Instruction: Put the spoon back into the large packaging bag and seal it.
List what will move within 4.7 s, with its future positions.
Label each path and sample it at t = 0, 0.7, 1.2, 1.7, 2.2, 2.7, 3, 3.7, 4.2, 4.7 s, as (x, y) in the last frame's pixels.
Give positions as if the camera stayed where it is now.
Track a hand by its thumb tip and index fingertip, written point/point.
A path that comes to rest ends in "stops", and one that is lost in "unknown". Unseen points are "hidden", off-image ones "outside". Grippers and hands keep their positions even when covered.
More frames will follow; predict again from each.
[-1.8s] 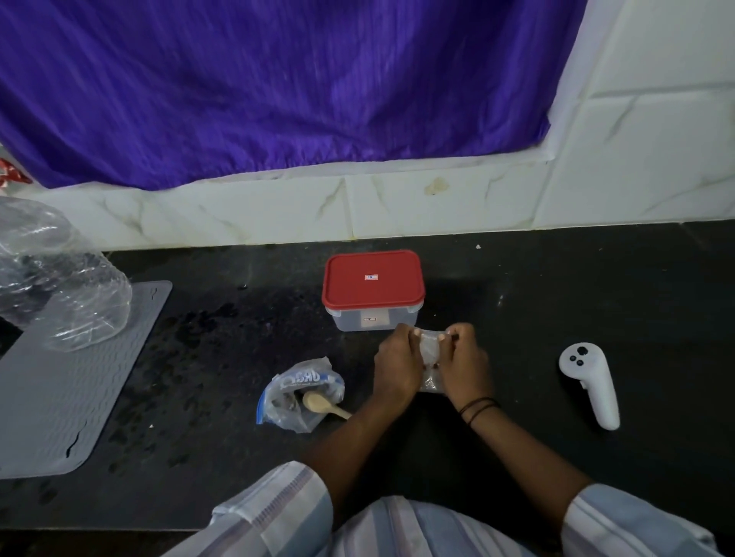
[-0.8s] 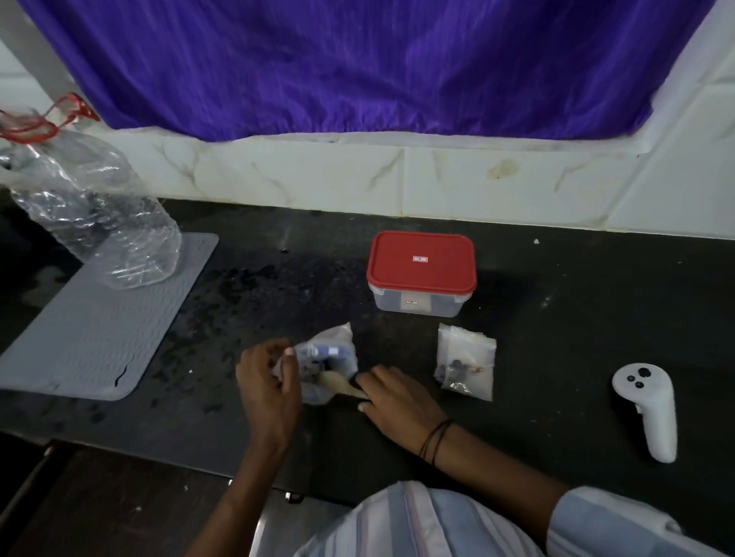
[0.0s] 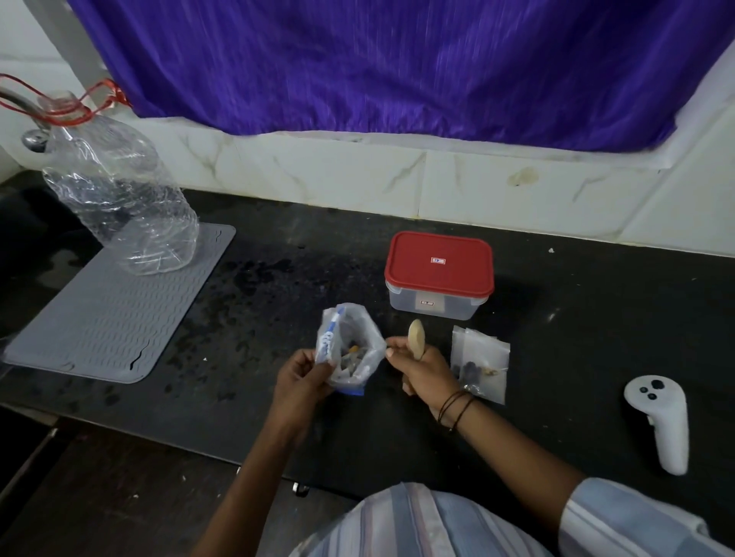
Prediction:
large clear zip bag with blue seal: (349, 347) (370, 354) (375, 378) (380, 373) (371, 381) (382, 374) (376, 382) (358, 357) (363, 349) (355, 374)
small wooden spoon: (417, 342) (411, 326) (429, 330) (422, 317) (433, 324) (441, 319) (432, 326) (421, 354) (406, 368) (424, 357)
left hand: (331, 365)/(332, 362) (356, 368)/(351, 367) (369, 361)/(366, 360) (374, 346)/(367, 342) (354, 336)/(353, 356) (329, 338)/(357, 367) (337, 358)/(349, 370) (320, 351)/(339, 347) (327, 363)/(340, 360) (310, 393)/(321, 396)
right hand: (388, 352)/(384, 346) (398, 357)/(405, 336) (397, 337)/(399, 346) (398, 349)/(399, 337) (392, 348)/(398, 346) (411, 335)/(403, 332) (403, 355)/(407, 351) (384, 368)/(403, 350) (375, 383)/(376, 382) (405, 358)/(407, 383)

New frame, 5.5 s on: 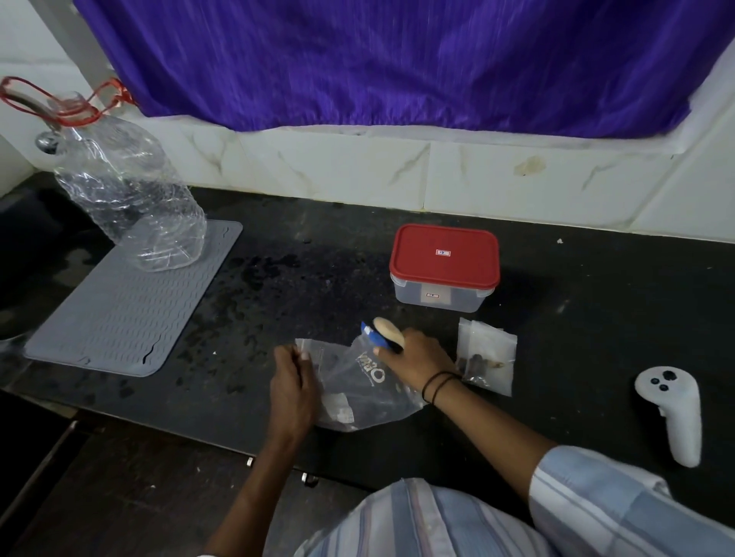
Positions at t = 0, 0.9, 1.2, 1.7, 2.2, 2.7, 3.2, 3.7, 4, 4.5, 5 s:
large clear zip bag with blue seal: (358, 385) (353, 383) (362, 363) (348, 347) (340, 359) (339, 361) (355, 379) (349, 370) (349, 372) (346, 382) (347, 382)
small wooden spoon: (389, 333) (404, 321) (390, 300) (420, 306) (407, 379) (399, 383) (402, 415) (384, 365) (346, 394) (359, 422) (360, 425)
left hand: (303, 352)/(302, 362) (279, 353)/(286, 358) (317, 363)/(302, 351) (301, 345)/(303, 365) (299, 358)/(312, 365) (302, 364)/(314, 374) (302, 386)/(295, 393) (358, 391)/(347, 366) (369, 397)/(356, 352) (304, 329)/(301, 351) (299, 319)/(302, 332)
right hand: (375, 349)/(398, 348) (373, 337)/(372, 341) (372, 304)/(382, 312) (407, 307)/(418, 315) (376, 406)/(377, 402) (377, 399)/(377, 407) (406, 426)/(409, 425) (366, 367)/(369, 388) (359, 391)/(352, 362) (369, 404)/(366, 375) (366, 413)/(362, 368)

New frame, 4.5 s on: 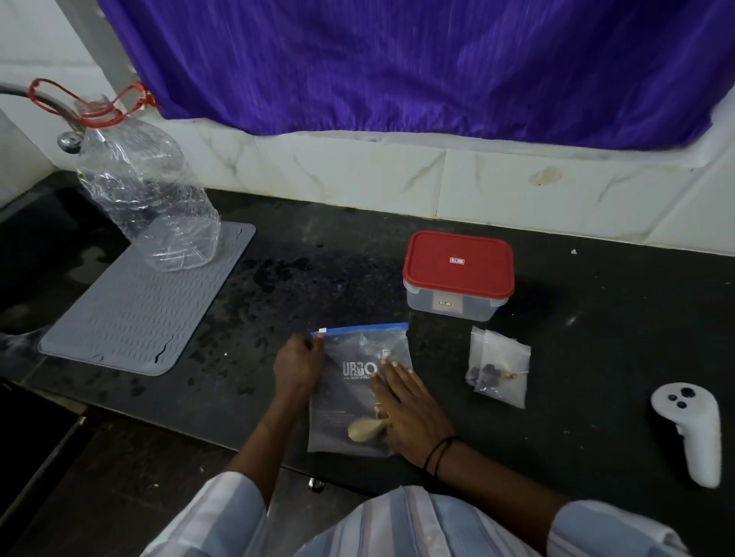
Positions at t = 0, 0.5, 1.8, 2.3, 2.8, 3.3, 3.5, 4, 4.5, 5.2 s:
large clear zip bag with blue seal: (356, 388) (358, 388) (338, 371) (322, 354) (328, 357) stops
small wooden spoon: (369, 428) (369, 432) (358, 303) (376, 273) (349, 384) (351, 416) (363, 377) (337, 337) (338, 349) (328, 355)
left hand: (315, 333)/(312, 355) (311, 323)/(313, 336) (292, 283)/(304, 305) (282, 280)/(277, 303) (341, 351)/(338, 335) (352, 366)/(344, 336) (350, 364)/(345, 329) (318, 334)/(320, 323) (315, 336)/(310, 331) (430, 284)/(421, 275)
right hand: (379, 411)/(377, 382) (377, 420)/(373, 374) (357, 306)/(368, 304) (368, 287)/(366, 290) (364, 376)/(361, 368) (357, 400)/(361, 374) (353, 366)/(353, 359) (332, 350)/(341, 347) (348, 352)/(352, 336) (514, 314)/(528, 299)

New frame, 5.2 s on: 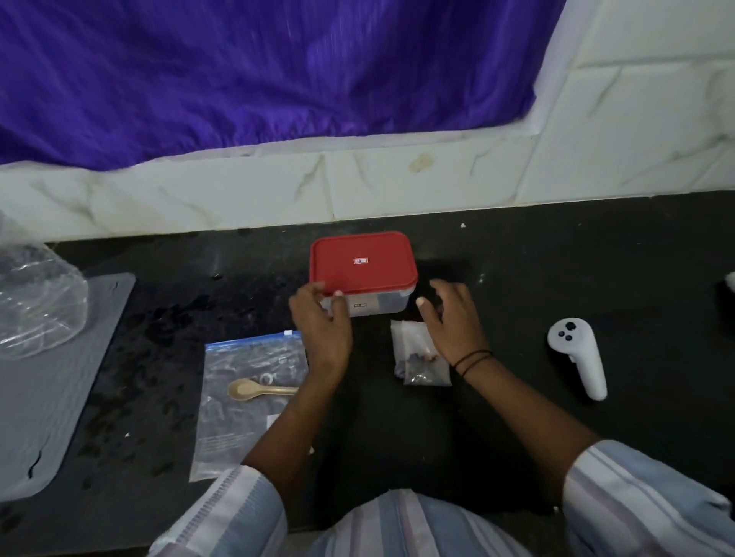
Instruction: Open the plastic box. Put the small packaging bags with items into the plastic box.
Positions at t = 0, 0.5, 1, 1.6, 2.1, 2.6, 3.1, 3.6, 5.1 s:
red plastic lid: (362, 262) (362, 262) (363, 263) (368, 218) (492, 259) (484, 290) (490, 288) stops
small clear packaging bag: (421, 354) (421, 354) (421, 354) (421, 354) (421, 354) (421, 354) (424, 349) (430, 341) hidden
left hand: (337, 293)/(326, 286) (318, 299)/(313, 287) (310, 299)/(321, 298) (306, 292)/(314, 289) (319, 272)/(318, 270) (394, 322)/(399, 320) (396, 347)/(397, 337) (403, 337)/(406, 342) (341, 265)/(339, 257)
right hand: (421, 301)/(431, 282) (351, 296)/(348, 278) (331, 299)/(334, 286) (347, 222)/(358, 226) (538, 252)/(536, 248) (520, 308)/(537, 304) (432, 353)/(438, 351) (446, 343)/(448, 350) (371, 264)/(380, 263)

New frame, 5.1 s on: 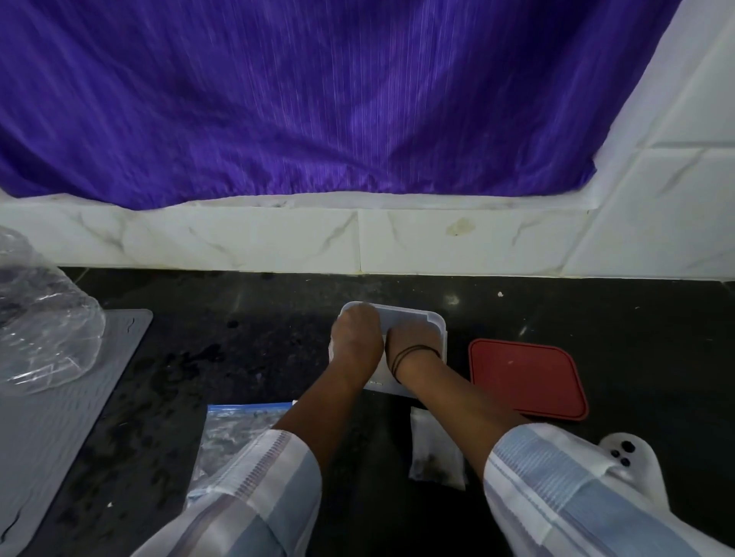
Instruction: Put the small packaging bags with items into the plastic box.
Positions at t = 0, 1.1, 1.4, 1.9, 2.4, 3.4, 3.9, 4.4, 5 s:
small clear packaging bag: (438, 449) (436, 445) (440, 447) (431, 440) (368, 329) (373, 343) stops
small clear packaging bag: hidden hidden hidden (453, 440) (432, 343) (416, 349) (410, 352) stops
small clear packaging bag: hidden hidden hidden hidden (438, 446) (438, 446) (438, 446) (438, 446) (424, 372)
left hand: (362, 331)/(361, 321) (400, 447)/(410, 436) (417, 453)/(423, 442) (417, 437)/(421, 449) (351, 322)/(352, 317) (372, 338)/(369, 328) (388, 373)/(387, 379) (412, 454)/(416, 440) (384, 386)/(389, 383)
right hand: (395, 336)/(405, 334) (460, 452)/(466, 454) (463, 457)/(461, 455) (465, 451)/(465, 458) (453, 344)/(454, 315) (399, 342)/(405, 336) (461, 395)/(463, 401) (446, 450)/(460, 450) (438, 381)/(444, 381)

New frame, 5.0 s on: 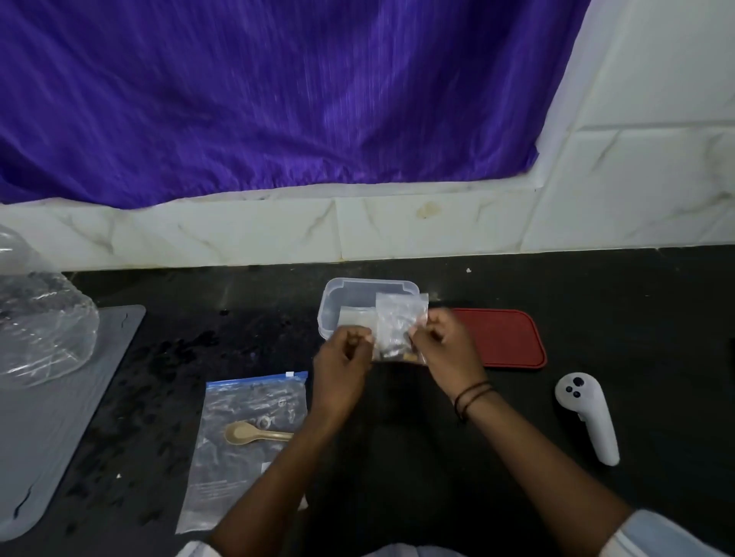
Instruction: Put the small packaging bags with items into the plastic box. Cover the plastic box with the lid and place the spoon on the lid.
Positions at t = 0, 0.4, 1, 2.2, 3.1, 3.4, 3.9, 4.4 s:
red plastic lid: (497, 338) (497, 338) (497, 338) (495, 336) (389, 281) (371, 296) (371, 305) (370, 305)
small clear packaging bag: (401, 326) (364, 311) (350, 320) hidden hidden hidden hidden hidden
left hand: (366, 341)/(371, 338) (328, 306)/(329, 304) (318, 320)/(327, 306) (473, 368)/(460, 350) (344, 264)/(346, 259) (325, 279)/(328, 285) (321, 293)/(327, 295) (323, 289)/(324, 292)
right hand: (413, 332)/(418, 332) (371, 308)/(376, 307) (359, 325)/(372, 316) (528, 355)/(543, 352) (418, 294)/(421, 282) (420, 303)/(415, 294) (415, 307)/(417, 293) (413, 309)/(419, 293)

